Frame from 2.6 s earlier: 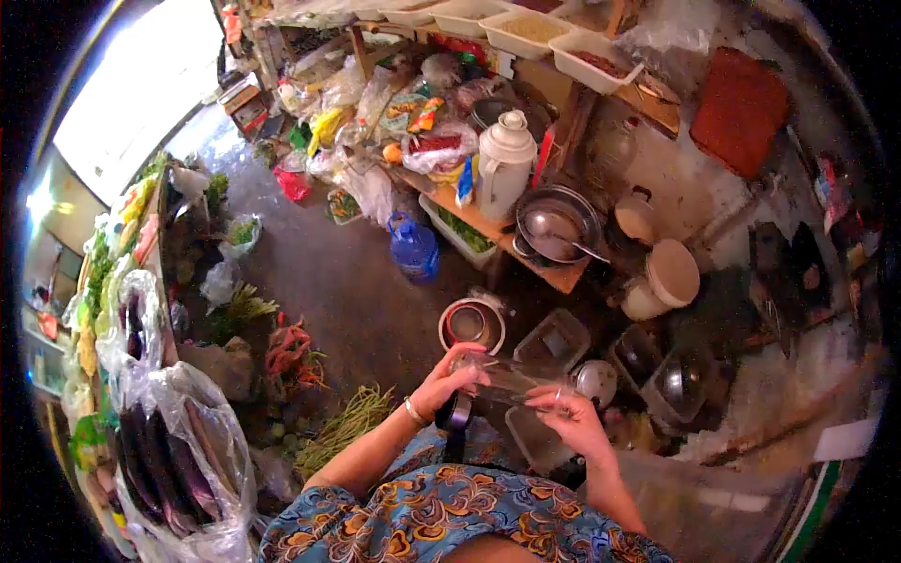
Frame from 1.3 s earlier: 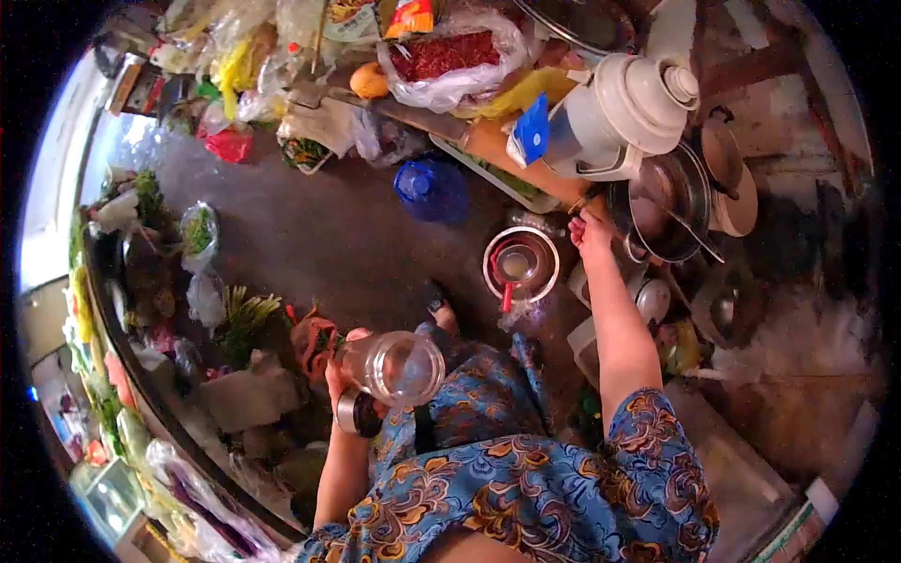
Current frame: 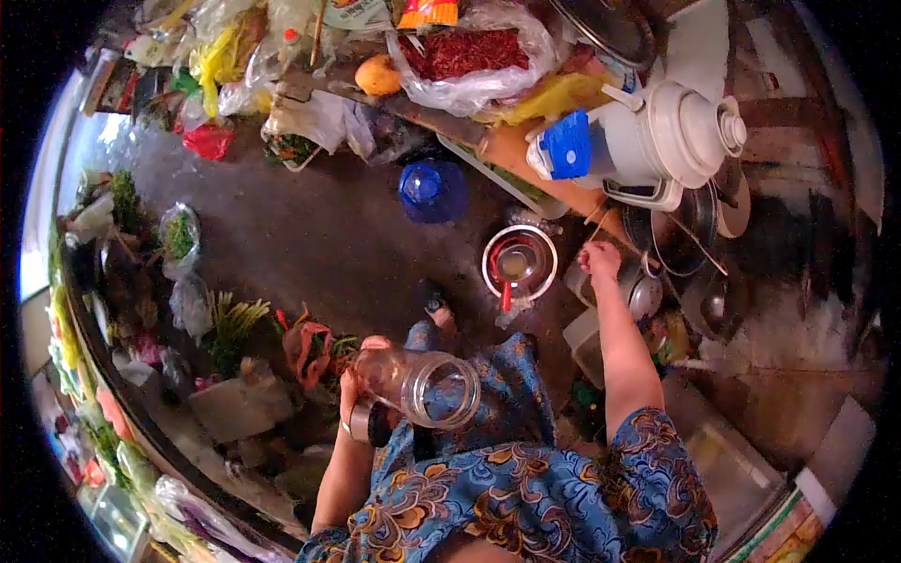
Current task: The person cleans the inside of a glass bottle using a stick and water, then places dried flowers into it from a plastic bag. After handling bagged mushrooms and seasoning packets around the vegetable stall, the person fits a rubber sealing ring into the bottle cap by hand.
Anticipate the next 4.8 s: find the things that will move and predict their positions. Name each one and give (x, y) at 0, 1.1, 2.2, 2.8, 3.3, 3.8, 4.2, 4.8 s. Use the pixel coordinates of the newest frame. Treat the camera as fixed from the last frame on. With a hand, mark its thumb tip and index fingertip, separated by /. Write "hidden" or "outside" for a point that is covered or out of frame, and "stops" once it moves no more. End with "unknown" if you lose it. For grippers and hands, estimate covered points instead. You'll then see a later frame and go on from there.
clear glass bottle: (415, 384) (501, 385) (468, 418) (480, 423) (499, 424) (495, 427) (489, 430) (485, 428)
metal and black bottle cap: (370, 422) (434, 455) (415, 472) (422, 474) (434, 471) stops
thin wooden stick: (594, 234) (662, 405) (613, 452) (532, 459) (510, 458) (505, 463) (504, 468) (492, 447)
left hand: (347, 367)/(384, 346) (409, 412)/(430, 380) (382, 436)/(409, 407) (389, 439)/(411, 404) (406, 435)/(432, 404) (400, 432)/(432, 406) (393, 437)/(426, 405) (399, 440)/(431, 412)
right hand: (586, 241)/(586, 245) (592, 436)/(594, 424) (557, 460)/(552, 440) (589, 462)/(576, 445) (574, 458)/(560, 454) (568, 462)/(557, 457) (565, 463)/(553, 455) (553, 449)/(541, 440)

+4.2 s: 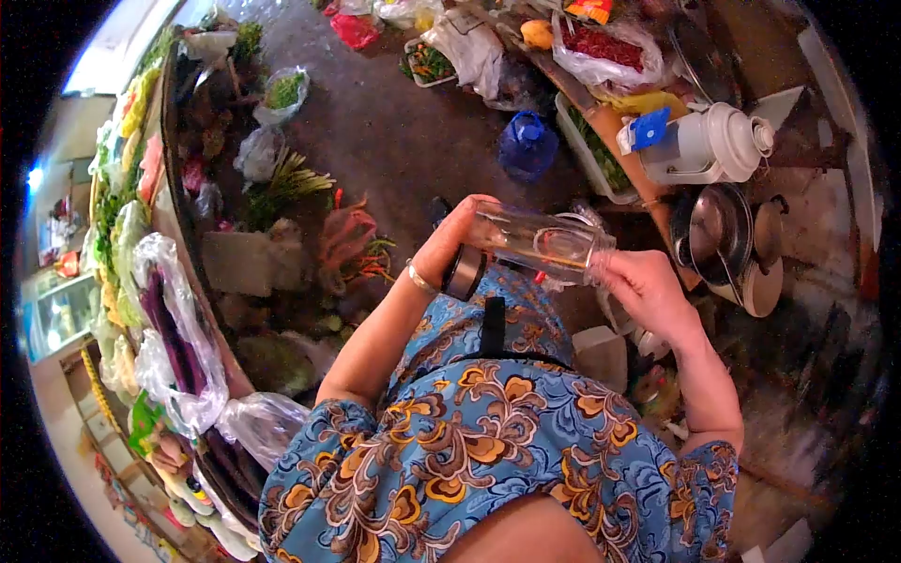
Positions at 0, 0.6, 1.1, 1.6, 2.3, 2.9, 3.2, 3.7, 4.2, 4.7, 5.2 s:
metal and black bottle cap: (463, 273) (466, 276) (464, 275) (461, 274) (463, 272) (470, 276) (472, 278) (477, 282) (479, 286) (481, 287) (472, 276)
thin wooden stick: (549, 259) (550, 228) (548, 238) (548, 248) (543, 250) (553, 227) (552, 257) (545, 260) (548, 265) (550, 237) (546, 232)
left hand: (468, 196)/(497, 204) (470, 203)/(497, 212) (470, 205)/(498, 215) (469, 203)/(494, 211) (476, 205)/(493, 209) (480, 211)/(500, 223) (497, 240)/(497, 209) (509, 254)/(506, 206) (514, 264)/(512, 206) (513, 259)/(506, 203) (485, 220)/(490, 204)
right hand: (604, 272)/(596, 259) (599, 250)/(591, 239) (601, 254)/(597, 240) (595, 255)/(593, 253) (591, 263)/(584, 257) (600, 243)/(597, 240) (594, 265)/(586, 264) (593, 280)/(585, 278) (600, 280)/(589, 280) (599, 252)/(591, 256) (598, 249)/(587, 245)

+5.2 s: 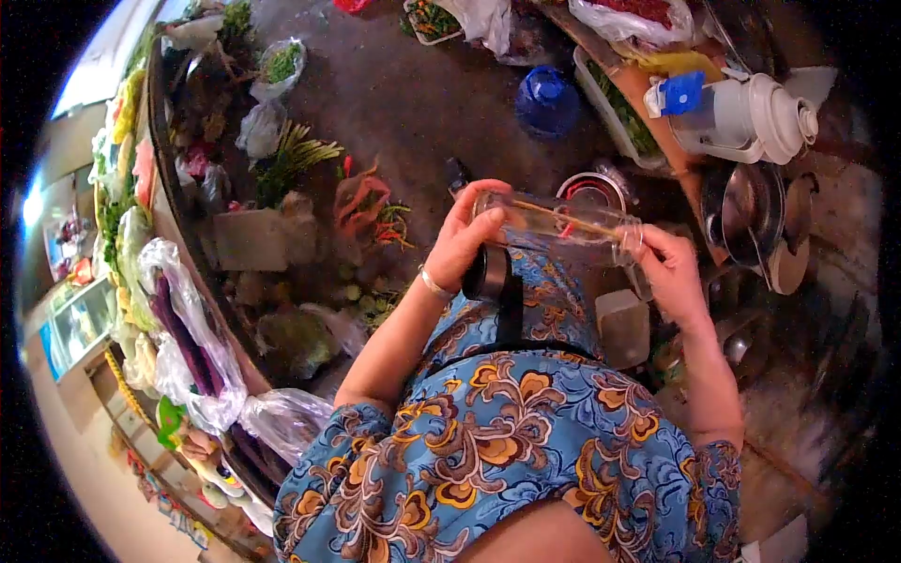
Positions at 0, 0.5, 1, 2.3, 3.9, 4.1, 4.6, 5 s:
clear glass bottle: (558, 228) (563, 232) (560, 237) (548, 233) (667, 357) (674, 325) (662, 254) (656, 259)
metal and black bottle cap: (486, 272) (489, 267) (490, 267) (492, 241) (623, 366) (621, 340) (593, 305) (598, 304)
thin wooden stick: (570, 220) (570, 233) (586, 258) (643, 264) hidden hidden hidden hidden
left hand: (499, 209)/(505, 186) (501, 194)/(517, 190) (500, 189)/(514, 187) (512, 157)/(570, 185) (648, 334)/(638, 360) (642, 315)/(633, 330) (602, 289)/(598, 297) (605, 291)/(600, 302)
right hand: (629, 243)/(617, 236) (621, 253)/(614, 239) (615, 267)/(602, 261) (653, 306)/(650, 289) (670, 374)/(680, 349) (673, 329)/(679, 317) (652, 255)/(659, 257) (650, 251)/(655, 253)

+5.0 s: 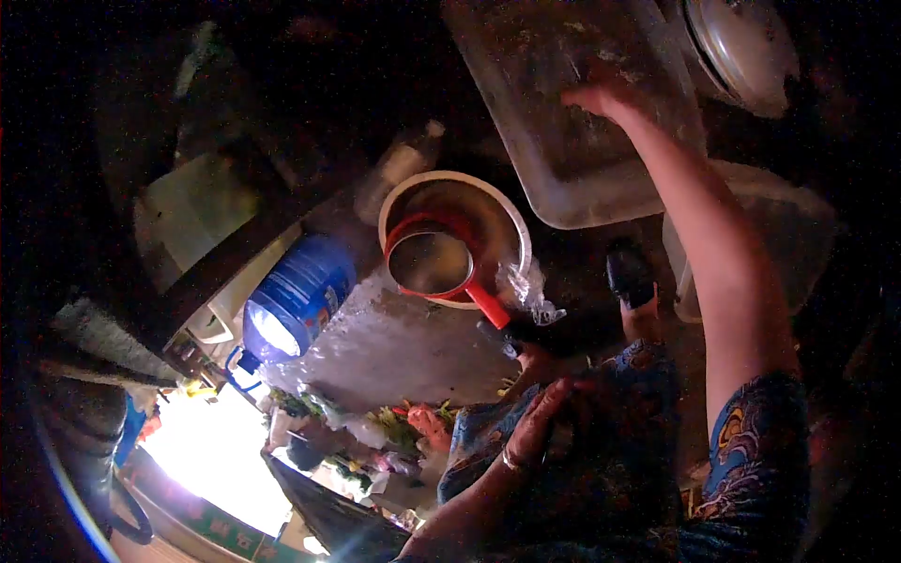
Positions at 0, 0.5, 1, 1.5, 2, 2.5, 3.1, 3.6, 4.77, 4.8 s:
clear glass bottle: (591, 73) (585, 77) (591, 76) (594, 87) (598, 157) (633, 204) hidden hidden outside outside
metal and black bottle cap: (560, 439) (570, 446) (567, 455) (560, 454) (563, 454) (563, 443) outside hidden outside outside
left hand: (561, 384)/(590, 391) (572, 395)/(601, 399) (569, 400)/(596, 409) (566, 404)/(592, 410) (554, 403)/(586, 412) (547, 418)/(570, 412) outside unknown
right hand: (560, 99)/(578, 69) (563, 107)/(581, 59) (571, 115)/(585, 68) (575, 118)/(588, 79) (603, 109)/(557, 156) (650, 140)/(581, 197) unknown

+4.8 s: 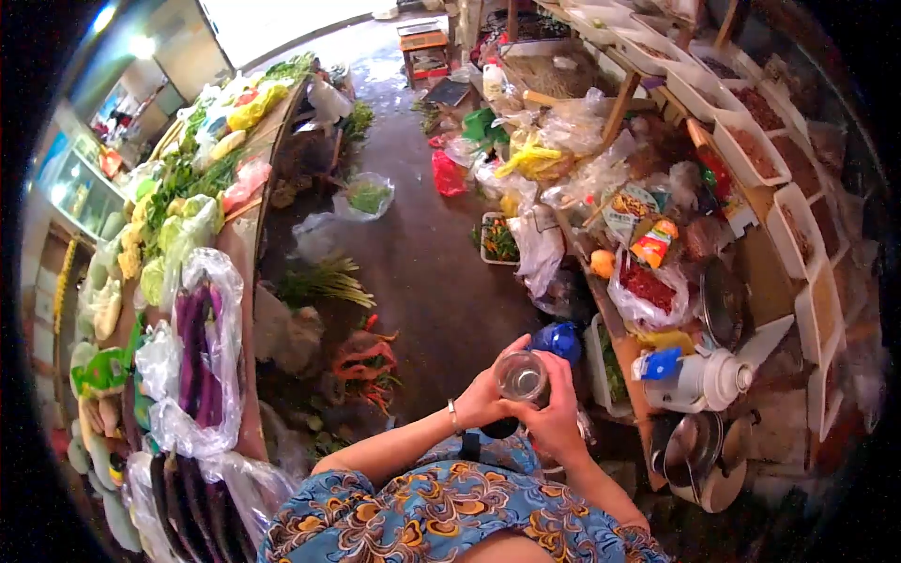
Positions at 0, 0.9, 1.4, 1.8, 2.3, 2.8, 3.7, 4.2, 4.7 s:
clear glass bottle: (521, 379) (322, 200) (354, 103) (388, 77) (402, 63) (459, 52) (483, 63) stops
metal and black bottle cap: (500, 425) (346, 223) (366, 121) (398, 88) (410, 72) (452, 61) (470, 73) (452, 71) (461, 57)
clear plastic bag of dried flowers: hidden (519, 119) (519, 119) (519, 119) (505, 106) (498, 100) (483, 86) (516, 92) (480, 62)
left hand: (531, 408)/(527, 342) (341, 203)/(322, 195) (368, 110)/(355, 103) (400, 83)/(387, 80) (414, 68)/(406, 68) (463, 57)/(461, 53) (481, 71)/(484, 63) (464, 68)/(468, 67) (473, 56)/(478, 54)
right hand: (514, 398)/(541, 354) (517, 178)/(510, 179) (491, 162)/(494, 165) (485, 115)/(494, 111) (498, 107)/(503, 105) (503, 89)/(505, 89) (490, 76)/(490, 78) (513, 80)/(517, 83) (485, 52)/(487, 54)

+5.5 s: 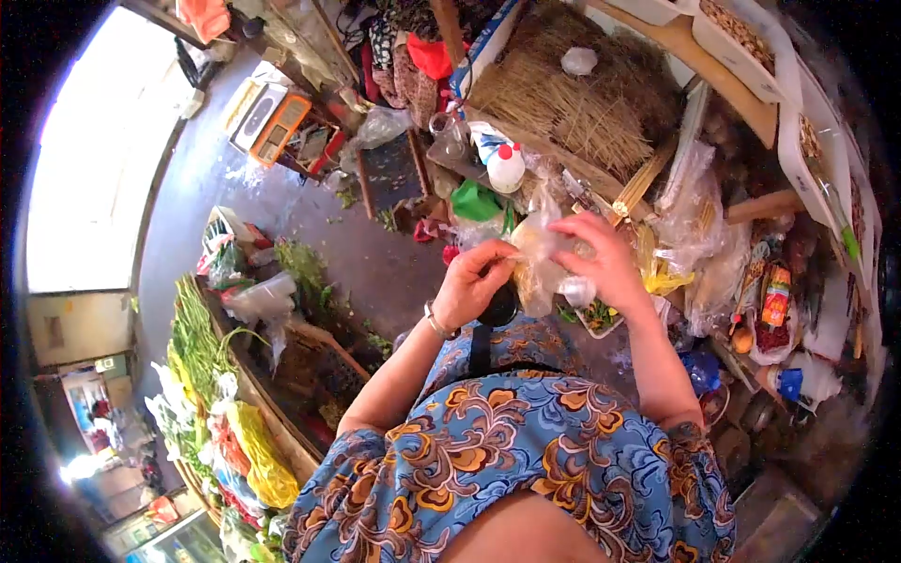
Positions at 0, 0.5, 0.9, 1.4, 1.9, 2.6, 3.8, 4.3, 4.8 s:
metal and black bottle cap: (498, 304) (472, 312) (515, 307) (493, 321) (464, 314) (461, 330) (458, 333) (437, 317) (394, 284)
clear plastic bag of dried flowers: (539, 258) (546, 262) (552, 270) (535, 278) (517, 259) (497, 290) (493, 283) (483, 273) (430, 236)
yellow dried flower: hidden hidden hidden hidden hidden hidden (493, 281) (510, 270) (479, 193)
left hand: (507, 265)/(515, 260) (486, 273)/(485, 255) (532, 280)/(533, 264) (497, 284)/(499, 275) (467, 277)/(462, 274) (459, 292)/(455, 306) (433, 290)/(433, 312) (423, 283)/(424, 291) (385, 254)/(391, 262)
right hand: (563, 251)/(562, 226) (596, 245)/(595, 238) (577, 262)/(577, 255) (567, 267)/(565, 248) (577, 254)/(581, 228) (526, 297)/(508, 272) (493, 293)/(500, 279) (527, 282)/(514, 257) (490, 199)/(485, 180)

